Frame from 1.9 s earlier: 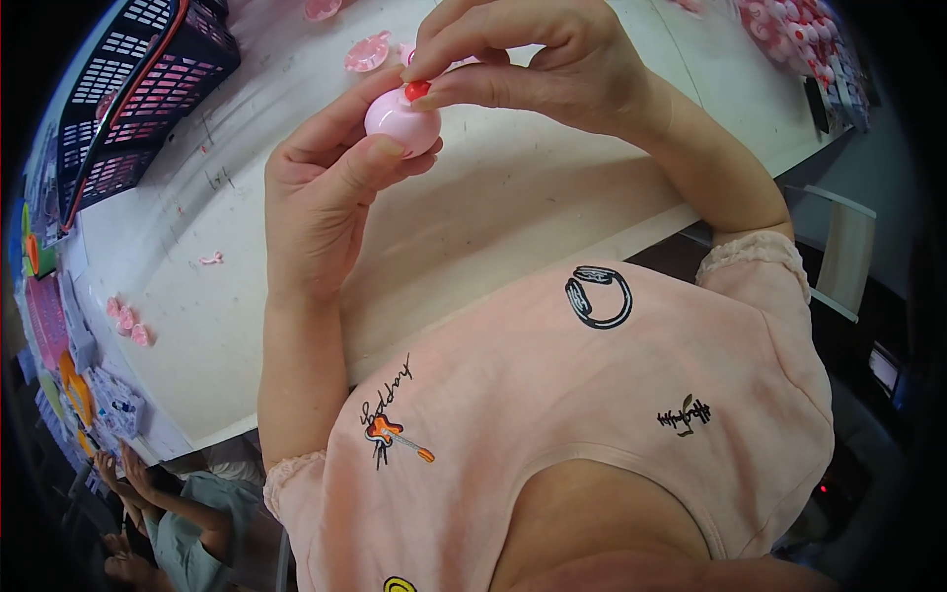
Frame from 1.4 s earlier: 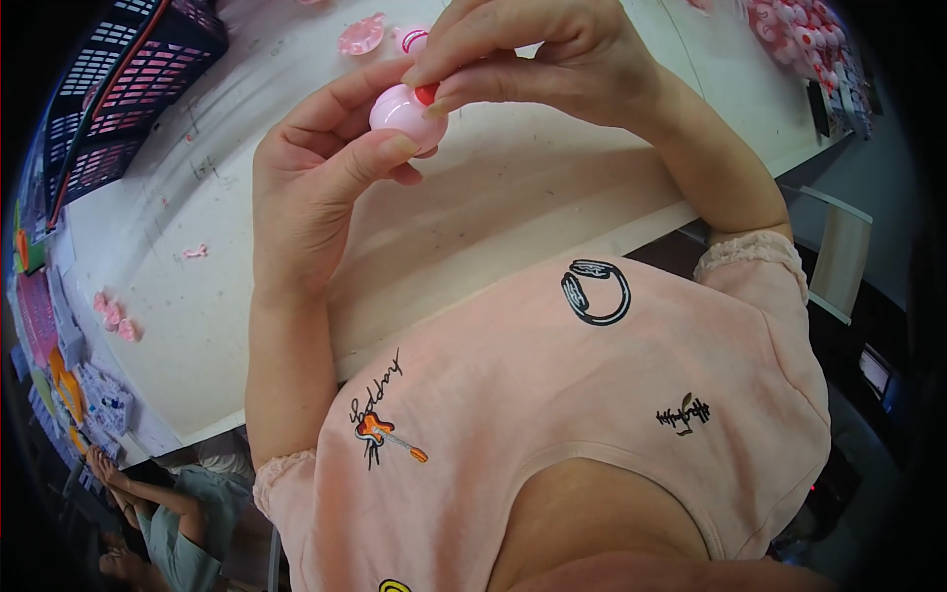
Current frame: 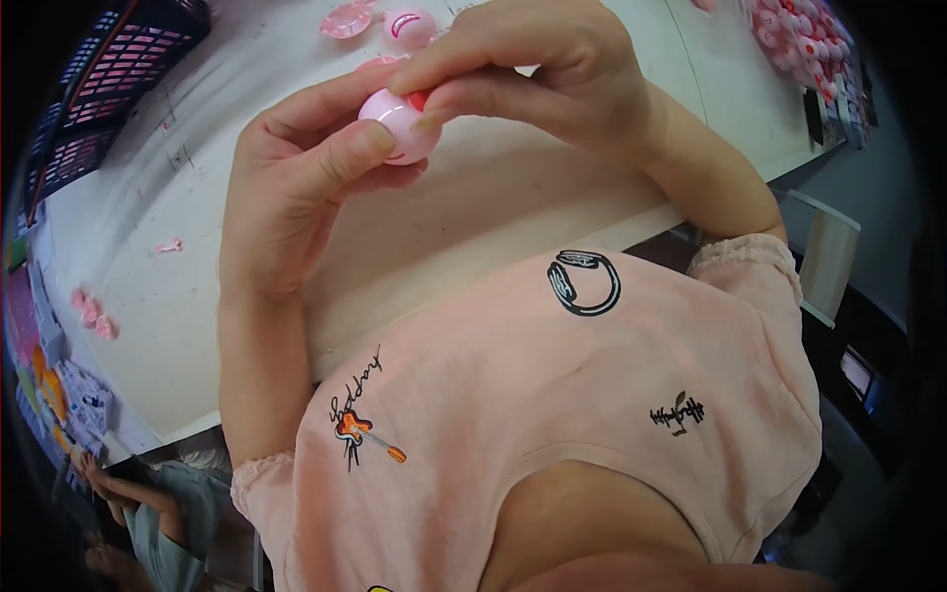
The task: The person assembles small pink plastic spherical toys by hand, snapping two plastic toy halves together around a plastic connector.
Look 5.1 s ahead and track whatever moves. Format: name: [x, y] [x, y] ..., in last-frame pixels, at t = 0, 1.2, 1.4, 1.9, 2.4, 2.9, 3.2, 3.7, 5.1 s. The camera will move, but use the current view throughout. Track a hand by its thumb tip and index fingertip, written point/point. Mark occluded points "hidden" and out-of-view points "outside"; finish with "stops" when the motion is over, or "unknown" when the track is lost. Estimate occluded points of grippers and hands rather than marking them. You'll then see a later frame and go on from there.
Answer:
pink plastic ball toy: [400, 126] [400, 143] [392, 120] [386, 104] [391, 113] [368, 94] [388, 103] [389, 106] [382, 99]
small red plastic cap: [419, 99] [419, 113] [422, 93] [418, 83] [413, 91] [394, 80] [419, 101] [417, 106] [407, 104]
left hand: [392, 120]/[397, 75] [393, 137]/[400, 95] [396, 133]/[396, 71] [408, 147]/[376, 63] [408, 141]/[387, 69] [393, 135]/[352, 45] [396, 144]/[358, 50] [390, 136]/[369, 56] [382, 120]/[374, 48]
right hand: [436, 115]/[406, 94] [452, 129]/[415, 93] [445, 118]/[406, 73] [441, 97]/[426, 62] [435, 102]/[416, 69] [441, 46]/[409, 40] [412, 72]/[397, 107] [415, 91]/[395, 103] [397, 75]/[369, 94]

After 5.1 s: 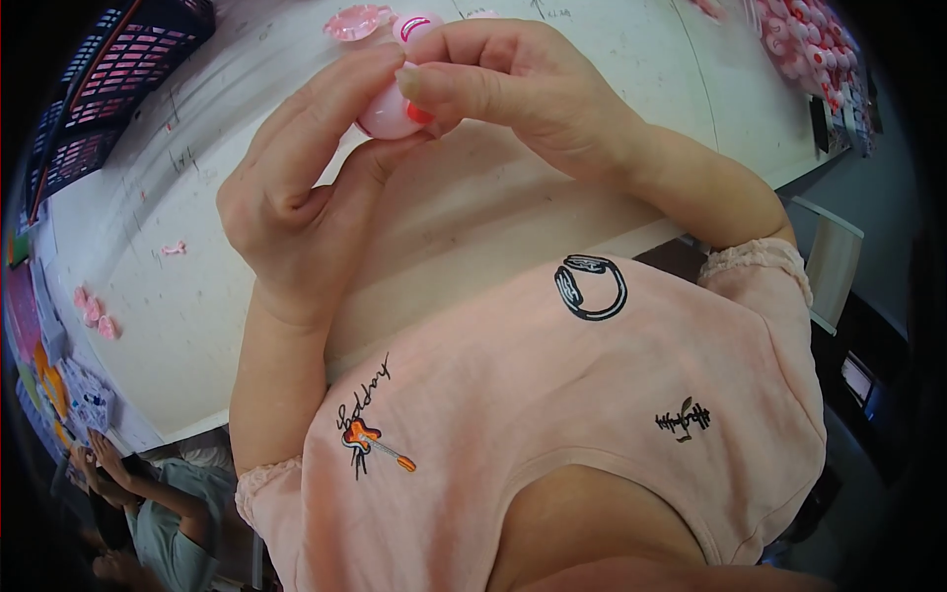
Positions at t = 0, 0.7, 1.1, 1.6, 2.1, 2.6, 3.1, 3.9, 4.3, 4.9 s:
pink plastic ball toy: [392, 107] [377, 90] [394, 95] [387, 104] [400, 115] [391, 104] [400, 110] [388, 104] [397, 106] [398, 110]
small red plastic cap: [419, 112] [404, 73] [413, 59] [410, 68] [428, 88] [419, 79] [439, 101] [415, 78] [429, 89] [424, 87]
left hand: [391, 127]/[385, 54] [398, 118]/[358, 25] [422, 137]/[388, 50] [380, 109]/[387, 52] [390, 124]/[397, 73] [385, 117]/[394, 62] [408, 134]/[394, 63] [362, 98]/[393, 68] [368, 103]/[403, 70] [354, 98]/[403, 64]
right hand: [410, 84]/[379, 101] [426, 49]/[411, 35] [437, 86]/[419, 58] [435, 95]/[417, 76] [442, 101]/[427, 77] [474, 83]/[426, 14] [412, 76]/[396, 82] [450, 94]/[417, 53] [446, 104]/[433, 62] [436, 95]/[420, 65]

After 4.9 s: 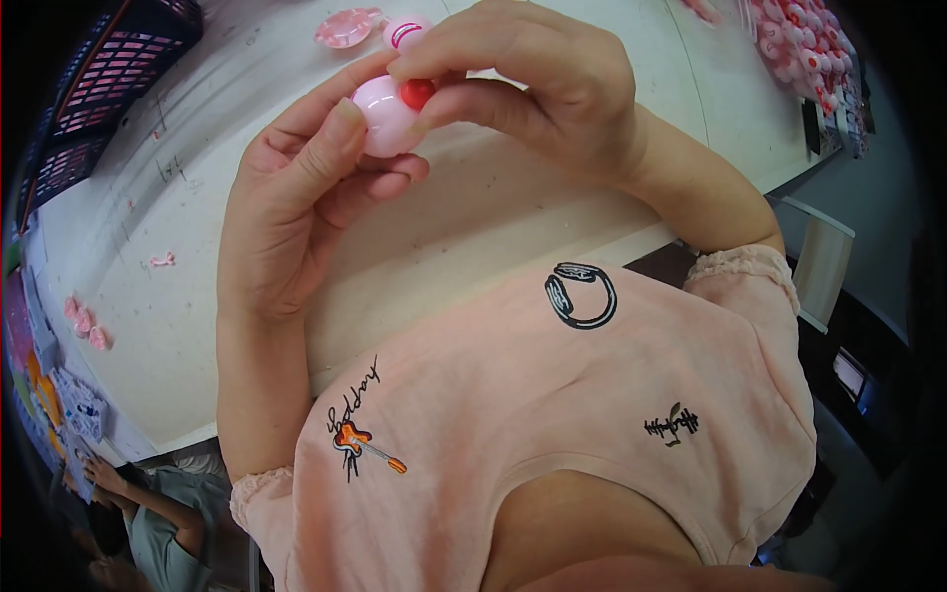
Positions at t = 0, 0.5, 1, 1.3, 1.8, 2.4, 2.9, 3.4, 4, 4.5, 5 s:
pink plastic ball toy: [388, 117] [390, 114] [392, 116] [395, 121] [391, 132] [396, 122] [395, 124] [347, 97] [322, 140] [304, 146] [329, 165]
small red plastic cap: [416, 93] [420, 91] [423, 93] [423, 103] [417, 117] [434, 125] [431, 129] [352, 63] [296, 111] [274, 119] [296, 144]
left hand: [342, 105]/[394, 68] [399, 138]/[392, 67] [396, 140]/[389, 65] [375, 112]/[390, 69] [379, 130]/[392, 84] [399, 151]/[390, 68] [401, 154]/[391, 76] [290, 101]/[366, 73] [290, 163]/[316, 85] [271, 166]/[300, 103] [317, 201]/[327, 104]
right hand: [428, 101]/[412, 70] [446, 112]/[423, 56] [447, 119]/[428, 66] [445, 119]/[415, 80] [445, 123]/[416, 88] [416, 158]/[387, 76] [413, 92]/[390, 93] [436, 80]/[394, 46] outside outside outside

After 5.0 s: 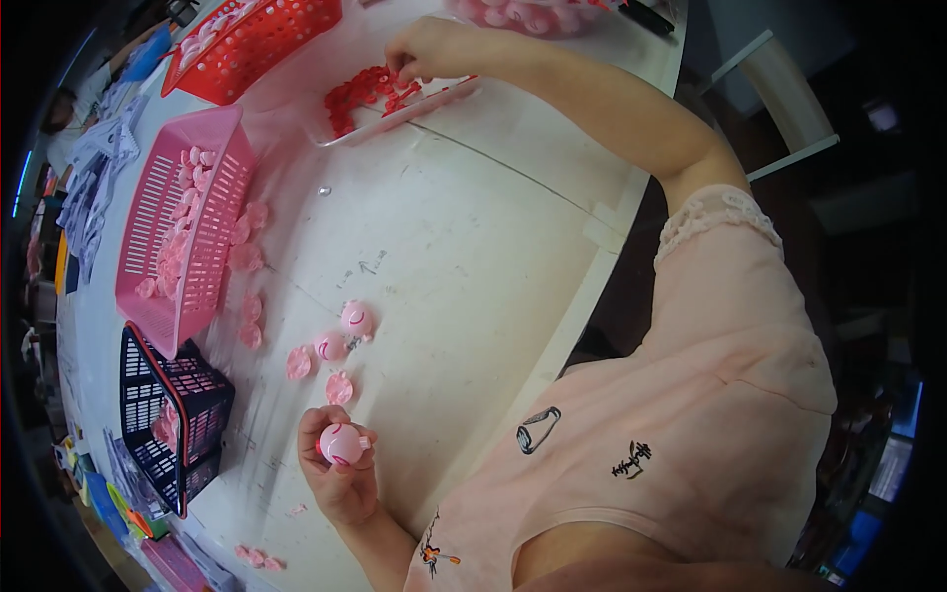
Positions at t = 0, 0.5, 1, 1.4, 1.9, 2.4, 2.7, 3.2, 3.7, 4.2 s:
pink plastic ball toy: [340, 444] [340, 440] [330, 413] [321, 422] [332, 421] [336, 418] [332, 417] [343, 410] [339, 415] [345, 418]
small red plastic cap: [320, 444] hidden hidden hidden hidden hidden [322, 435] [331, 428] [327, 432] hidden
red plastic stick connector: hidden hidden hidden [328, 402] [331, 409] [339, 405] [336, 403] [358, 387] [356, 385] [357, 395]
left hand: [342, 466]/[321, 412] [337, 464]/[324, 413] [322, 434]/[304, 380] [317, 450]/[298, 395] [326, 444]/[314, 389] [338, 439]/[316, 386] [332, 434]/[315, 386] [351, 426]/[327, 385] [342, 431]/[322, 387] [333, 440]/[331, 380]
right hand: [412, 82]/[404, 76] [410, 71]/[400, 63] [346, 102]/[336, 101] [333, 394]/[321, 391] [350, 401]/[327, 398] [356, 394]/[335, 392] [351, 397]/[332, 390] [364, 378]/[362, 368] [371, 386]/[355, 380] [366, 395]/[340, 399]

